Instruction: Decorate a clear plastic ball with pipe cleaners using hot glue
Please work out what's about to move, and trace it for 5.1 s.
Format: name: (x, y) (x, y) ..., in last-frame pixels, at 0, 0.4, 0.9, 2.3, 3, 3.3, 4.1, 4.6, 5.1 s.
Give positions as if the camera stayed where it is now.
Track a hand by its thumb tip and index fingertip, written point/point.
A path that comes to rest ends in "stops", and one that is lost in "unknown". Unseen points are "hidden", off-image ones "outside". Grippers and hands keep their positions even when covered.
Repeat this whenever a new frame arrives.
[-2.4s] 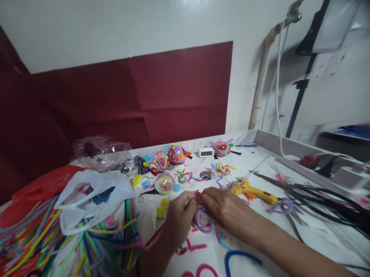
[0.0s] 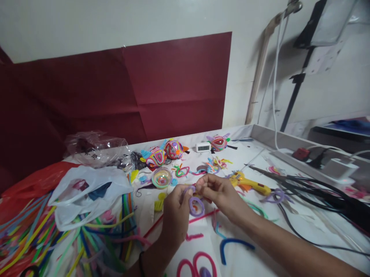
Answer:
left hand: (190, 189)/(193, 196) (192, 191)/(196, 196) (194, 193)/(199, 199) (195, 193)/(197, 200) (198, 193)/(198, 201) (197, 194)/(198, 201) (193, 188)/(196, 198) stops
right hand: (196, 189)/(198, 191) (196, 190)/(198, 194) (201, 196)/(200, 197) (202, 196)/(201, 194) (203, 197)/(202, 197) (205, 200)/(203, 198) (199, 196)/(201, 195) (192, 199)/(199, 197) (194, 199)/(198, 198)

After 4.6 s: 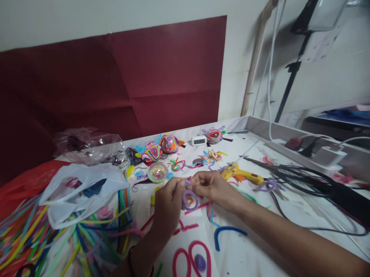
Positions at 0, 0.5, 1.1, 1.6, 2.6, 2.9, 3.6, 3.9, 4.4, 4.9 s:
light purple coiled pipe cleaner: (190, 198) (191, 198) (196, 199) (197, 200) (190, 198) (193, 199) (191, 203) (192, 202) stops
left hand: (184, 181)/(189, 190) (185, 182)/(186, 187) (185, 184)/(187, 189) (185, 188)/(190, 187) (183, 184)/(185, 187) (185, 185)/(187, 189) (185, 187)/(189, 192) (187, 188)/(189, 190) stops

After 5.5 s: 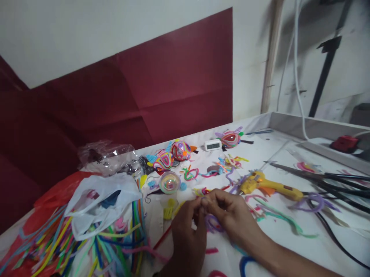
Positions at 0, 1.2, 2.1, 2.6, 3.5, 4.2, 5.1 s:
light purple coiled pipe cleaner: (213, 222) (207, 216) (209, 216) (210, 214) (211, 224) (208, 215) (209, 216)
left hand: (200, 207)/(206, 204) (199, 200)/(201, 202) (202, 201)/(205, 204) (202, 200)/(204, 202) (204, 209)/(206, 216) (201, 202)/(204, 205) (200, 201)/(203, 205)
right hand: (201, 198)/(207, 212) (203, 198)/(207, 206) (200, 204)/(206, 205) (201, 201)/(203, 203) (210, 211)/(212, 217) (207, 203)/(211, 209) (201, 201)/(204, 206)

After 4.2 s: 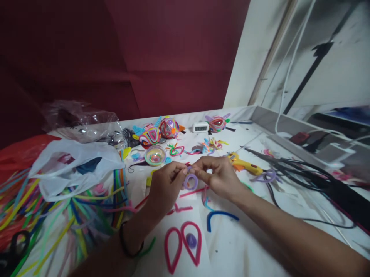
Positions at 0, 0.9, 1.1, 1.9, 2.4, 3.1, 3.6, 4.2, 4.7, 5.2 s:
light purple coiled pipe cleaner: (191, 180) (192, 180) (192, 179) (189, 184) (188, 177) (192, 178) (191, 178) (176, 176) (176, 174) (179, 174)
left hand: (186, 170)/(188, 173) (186, 168)/(187, 173) (185, 168)/(186, 173) (186, 173)/(185, 182) (184, 167)/(184, 174) (186, 168)/(188, 176) (184, 170)/(185, 174) (170, 160)/(170, 165) (169, 159)/(167, 168) (174, 162)/(175, 165)
right hand: (191, 171)/(193, 176) (188, 166)/(188, 172) (187, 166)/(186, 172) (187, 176)/(189, 180) (189, 169)/(191, 174) (185, 169)/(189, 171) (184, 173)/(187, 173) (184, 181)/(181, 184) (186, 188)/(186, 190) (186, 183)/(184, 185)

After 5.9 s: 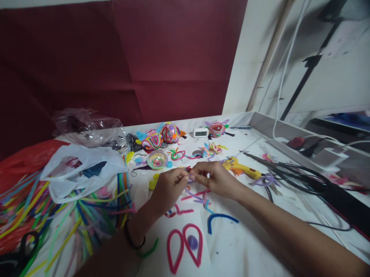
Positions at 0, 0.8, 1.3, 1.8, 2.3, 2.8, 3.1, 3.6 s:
light purple coiled pipe cleaner: (195, 195) (195, 186) (195, 186) (195, 189) (195, 191) (196, 190) (198, 196) (185, 185)
left hand: (188, 177)/(190, 182) (190, 173)/(186, 174) (189, 173)/(188, 175) (187, 175)/(186, 179) (187, 174)/(187, 177) (189, 175)/(190, 175) (189, 183)/(189, 187) (178, 190)/(175, 194)
right hand: (190, 177)/(191, 180) (188, 172)/(191, 177) (189, 170)/(191, 175) (188, 173)/(190, 178) (189, 173)/(191, 178) (190, 174)/(195, 176) (189, 181)/(193, 185) (262, 178)/(253, 181)

